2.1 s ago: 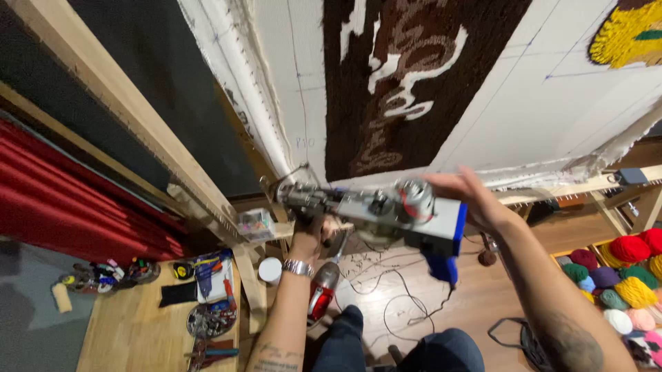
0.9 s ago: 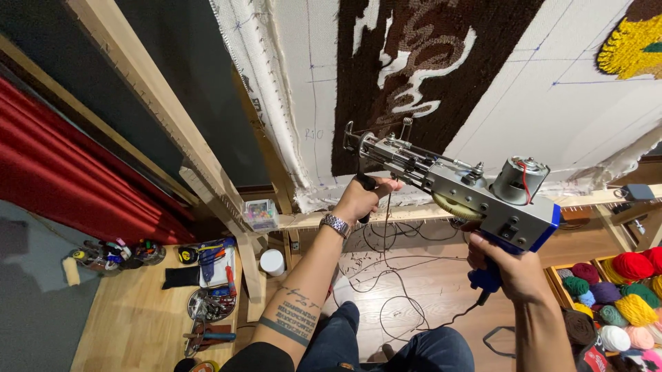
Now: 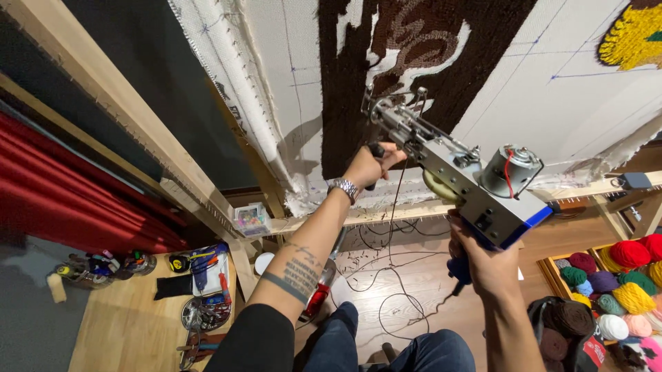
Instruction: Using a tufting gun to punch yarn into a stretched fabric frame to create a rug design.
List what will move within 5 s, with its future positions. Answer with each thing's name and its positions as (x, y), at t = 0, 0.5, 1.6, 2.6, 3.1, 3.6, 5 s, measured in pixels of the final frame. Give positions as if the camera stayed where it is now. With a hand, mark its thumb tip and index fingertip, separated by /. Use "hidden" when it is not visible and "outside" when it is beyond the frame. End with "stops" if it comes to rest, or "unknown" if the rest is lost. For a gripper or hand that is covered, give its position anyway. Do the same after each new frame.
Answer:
silver and blue tufting gun: (465, 180) (455, 170) (417, 159) (428, 152) (430, 148) (458, 163) (531, 196)
brown yarn strand: (397, 194) (393, 187) (381, 190) (400, 190) (390, 221) (425, 199) (449, 198)
left hand: (404, 154)/(402, 158) (399, 144)/(397, 148) (376, 128)/(359, 124) (385, 117)/(361, 115) (386, 112)/(375, 111) (405, 139)/(395, 144) (366, 107)/(372, 111)
right hand: (455, 228)/(454, 220) (441, 212)/(441, 205) (398, 193)/(400, 197) (406, 195)/(407, 191) (406, 189)/(408, 192) (442, 214)/(442, 199) (513, 246)/(516, 241)

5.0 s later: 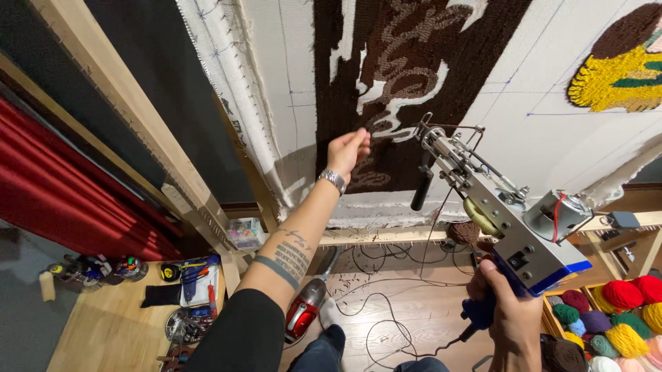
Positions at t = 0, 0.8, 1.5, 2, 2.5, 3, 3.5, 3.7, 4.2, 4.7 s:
silver and blue tufting gun: (504, 217) (495, 243) (346, 180) (351, 207) (365, 215) (403, 193) (431, 195) (438, 201) (434, 204) (427, 210)
brown yarn strand: (437, 219) (409, 260) (450, 336) (491, 305) (517, 243) (361, 240) (349, 242) (359, 239) stops
left hand: (361, 130)/(367, 134) (423, 221)/(417, 235) (304, 186)/(312, 196) (320, 209)/(325, 214) (334, 214)/(330, 223) (346, 200)/(357, 204) (360, 201)/(366, 202) (365, 203)/(369, 201) (368, 206)/(369, 208) (369, 203)/(368, 201)
right hand: (486, 263)/(490, 260) (527, 317)/(502, 285) outside (645, 217)/(646, 196) unknown

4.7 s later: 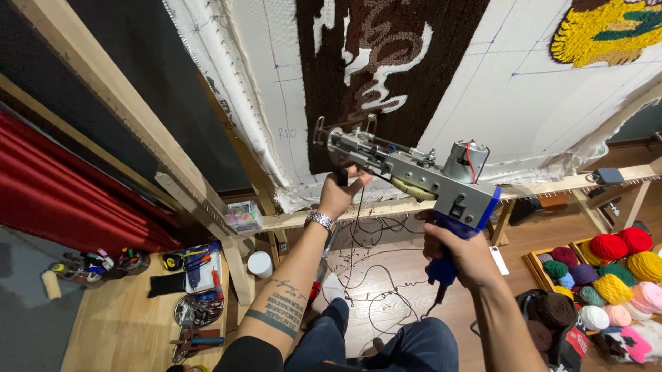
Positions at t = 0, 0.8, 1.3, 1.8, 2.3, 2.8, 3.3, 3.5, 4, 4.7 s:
silver and blue tufting gun: (426, 178) (425, 165) (421, 160) (415, 150) (399, 147) (390, 149) (391, 148) (394, 146) (389, 147) (393, 140)
brown yarn strand: (359, 212) (372, 184) (372, 188) (367, 186) (361, 186) (362, 188) (357, 186) (362, 184) (358, 184) (365, 178)
left hand: (368, 176)/(366, 174) (364, 145)/(358, 140) (360, 146)/(357, 139) (356, 138)/(354, 130) (342, 120)/(335, 125) (329, 113)/(317, 119) (326, 111)/(316, 114) (324, 111)/(315, 118) (323, 106)/(314, 111) (321, 101)/(312, 106)
right hand: (427, 228)/(421, 222) (414, 208)/(413, 198) (413, 207)/(410, 195) (404, 192)/(403, 183) (380, 180)/(385, 171) (372, 179)/(374, 185) (374, 182)/(376, 175) (376, 181)/(376, 175) (377, 184)/(377, 178) (381, 187)/(383, 175)

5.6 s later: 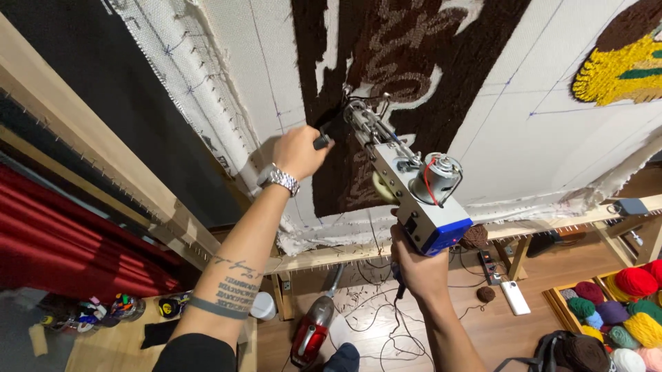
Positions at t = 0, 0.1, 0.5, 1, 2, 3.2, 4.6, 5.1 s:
silver and blue tufting gun: (409, 184) (415, 189) (441, 207) (473, 204) (463, 206) (440, 206) (410, 192) (406, 199)
left hand: (332, 145)/(319, 155) (346, 154)/(333, 164) (393, 183)/(392, 188) (407, 176)/(411, 182) (395, 191)/(397, 196) (393, 194)/(385, 184) (360, 159)/(342, 170) (347, 155)/(330, 166)
right hand: (395, 235)/(398, 221) (403, 241)/(407, 228) (432, 260)/(433, 246) (460, 265)/(454, 246) (459, 261)/(449, 240) (435, 260)/(432, 246) (395, 235)/(396, 229) (389, 243)/(392, 233)

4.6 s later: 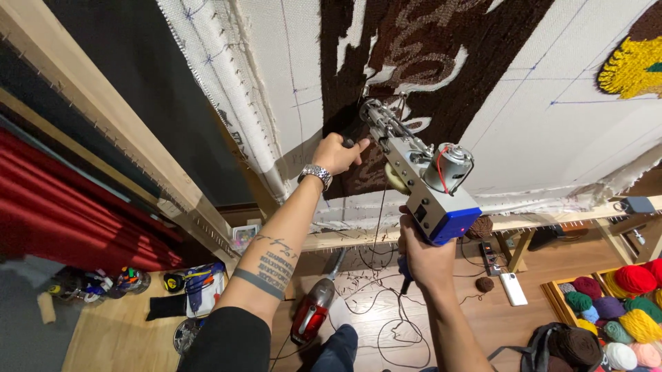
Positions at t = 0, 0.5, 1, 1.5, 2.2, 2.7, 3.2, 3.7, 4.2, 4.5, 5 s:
silver and blue tufting gun: (420, 178) (415, 185) (412, 177) (417, 170) (417, 167) (423, 167) (465, 188) (515, 195) (524, 202) (543, 212) (531, 235)
brown yarn strand: (381, 212) (383, 216) (379, 214) (386, 207) (353, 212) (367, 211) (403, 208) (419, 213) (412, 216) (430, 220) (423, 251)
left hand: (369, 141)/(349, 152) (356, 137)/(338, 147) (349, 130)/(331, 130) (347, 124)/(330, 122) (347, 118)/(331, 114) (358, 122)/(340, 130) (419, 171)/(409, 179) (443, 164)/(447, 170) (444, 164)/(443, 171) (458, 167)/(454, 176) (439, 211)/(437, 217)
right hand: (402, 221)/(403, 214) (396, 228)/(400, 218) (394, 219)/(394, 215) (398, 218)/(400, 209) (400, 217)/(404, 204) (407, 219)/(411, 206) (464, 246)/(465, 235) (504, 259)/(505, 255) (509, 265)/(514, 266) (528, 277)/(529, 276) (552, 311)/(541, 304)

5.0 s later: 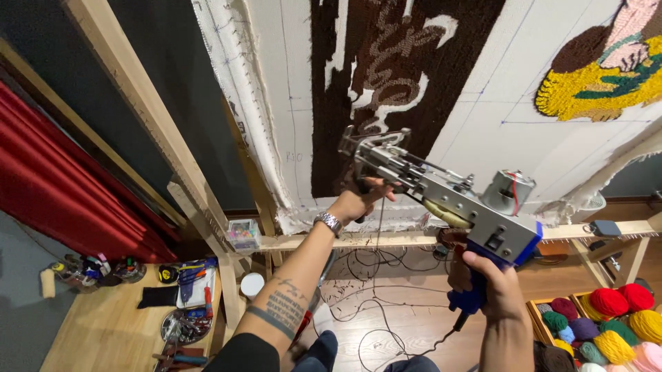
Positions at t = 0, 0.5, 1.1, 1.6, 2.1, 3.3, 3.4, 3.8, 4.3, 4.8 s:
silver and blue tufting gun: (458, 204) (441, 228) (350, 199) (345, 203) (355, 215) (417, 267) (423, 268) (430, 272) (436, 267) (428, 262)
brown yarn strand: (381, 222) (373, 269) (401, 309) (328, 263) (325, 263) (339, 295) (339, 300) (339, 306) (338, 302) (343, 296)
left hand: (393, 188)/(394, 197) (373, 220)/(372, 226) (283, 215)/(281, 212) (289, 223)/(289, 227) (298, 227)/(293, 231) (340, 260)/(346, 257) (347, 263)/(352, 260) (355, 265)/(357, 264) (357, 265)/(354, 265) (363, 263)/(353, 253)
right hand: (468, 257)/(463, 256) (481, 292)/(444, 259) outside (617, 236)/(632, 220) (595, 166)/(594, 171) (433, 305)/(428, 305) (439, 307)/(431, 305) (450, 310)/(439, 304) (456, 307)/(443, 301) (450, 316)/(433, 297)

